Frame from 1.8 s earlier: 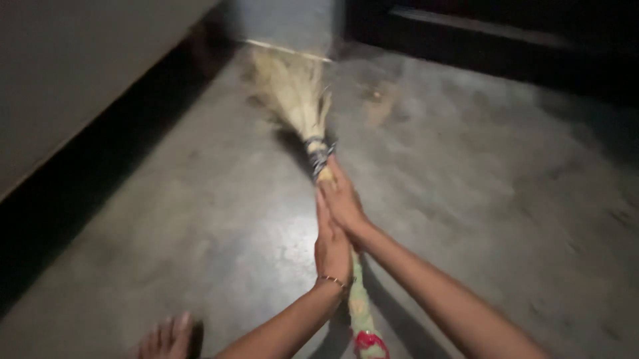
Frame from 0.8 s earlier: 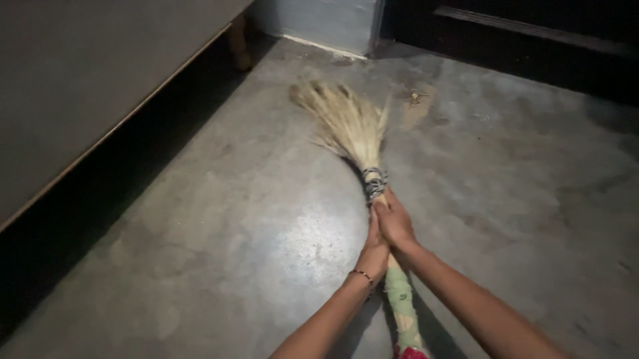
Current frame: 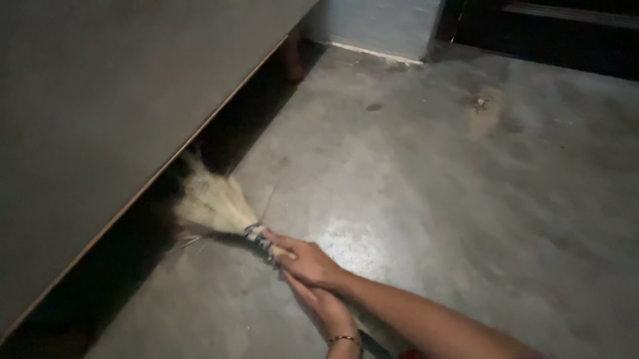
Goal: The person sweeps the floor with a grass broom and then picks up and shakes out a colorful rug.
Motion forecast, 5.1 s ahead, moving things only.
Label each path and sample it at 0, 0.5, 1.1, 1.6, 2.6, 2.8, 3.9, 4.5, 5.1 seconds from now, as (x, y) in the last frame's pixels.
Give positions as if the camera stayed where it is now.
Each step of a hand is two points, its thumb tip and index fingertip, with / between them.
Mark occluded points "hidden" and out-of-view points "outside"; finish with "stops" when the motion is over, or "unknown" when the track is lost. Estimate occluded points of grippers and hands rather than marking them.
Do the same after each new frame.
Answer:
grass broom: (253, 230) (352, 175) (394, 165) (387, 173) (439, 213) (474, 206) (450, 165) (497, 285) (456, 187)
left hand: (309, 271)/(290, 262) (367, 229)/(352, 214) (391, 235)/(385, 218) (389, 226)/(381, 209) (474, 280)/(448, 255) (496, 268)/(477, 240) (445, 241)/(431, 214) (417, 296)/(439, 274) (403, 229)/(413, 205)
right hand: (280, 247)/(270, 226) (357, 206)/(363, 184) (392, 201)/(403, 173) (388, 202)/(394, 176) (454, 247)/(453, 222) (482, 236)/(483, 215) (437, 201)/(441, 196) (453, 280)/(454, 285) (426, 206)/(425, 208)

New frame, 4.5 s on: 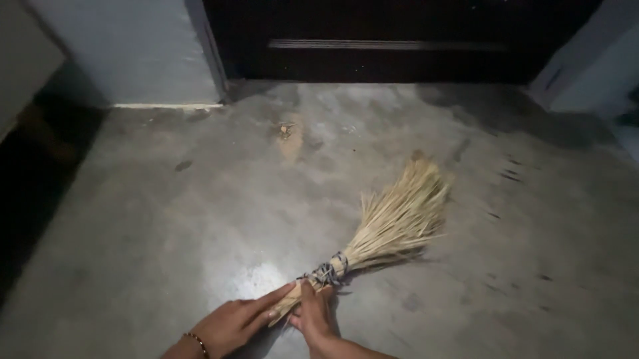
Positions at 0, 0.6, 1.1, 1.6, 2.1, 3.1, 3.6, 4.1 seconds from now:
grass broom: (337, 265) (285, 195) (354, 184) (295, 177) (310, 159) (258, 163) (288, 184) (245, 176)
left hand: (272, 313)/(288, 281) (247, 254)/(251, 227) (318, 234)/(321, 209) (274, 226)/(272, 209) (287, 221)/(284, 198) (235, 224)/(232, 198) (260, 235)/(262, 213) (229, 232)/(226, 212)
right hand: (308, 277)/(316, 279) (270, 220)/(273, 221) (341, 204)/(340, 213) (288, 197)/(297, 200) (303, 186)/(315, 189) (259, 189)/(260, 193) (284, 201)/(287, 210) (247, 196)/(258, 201)

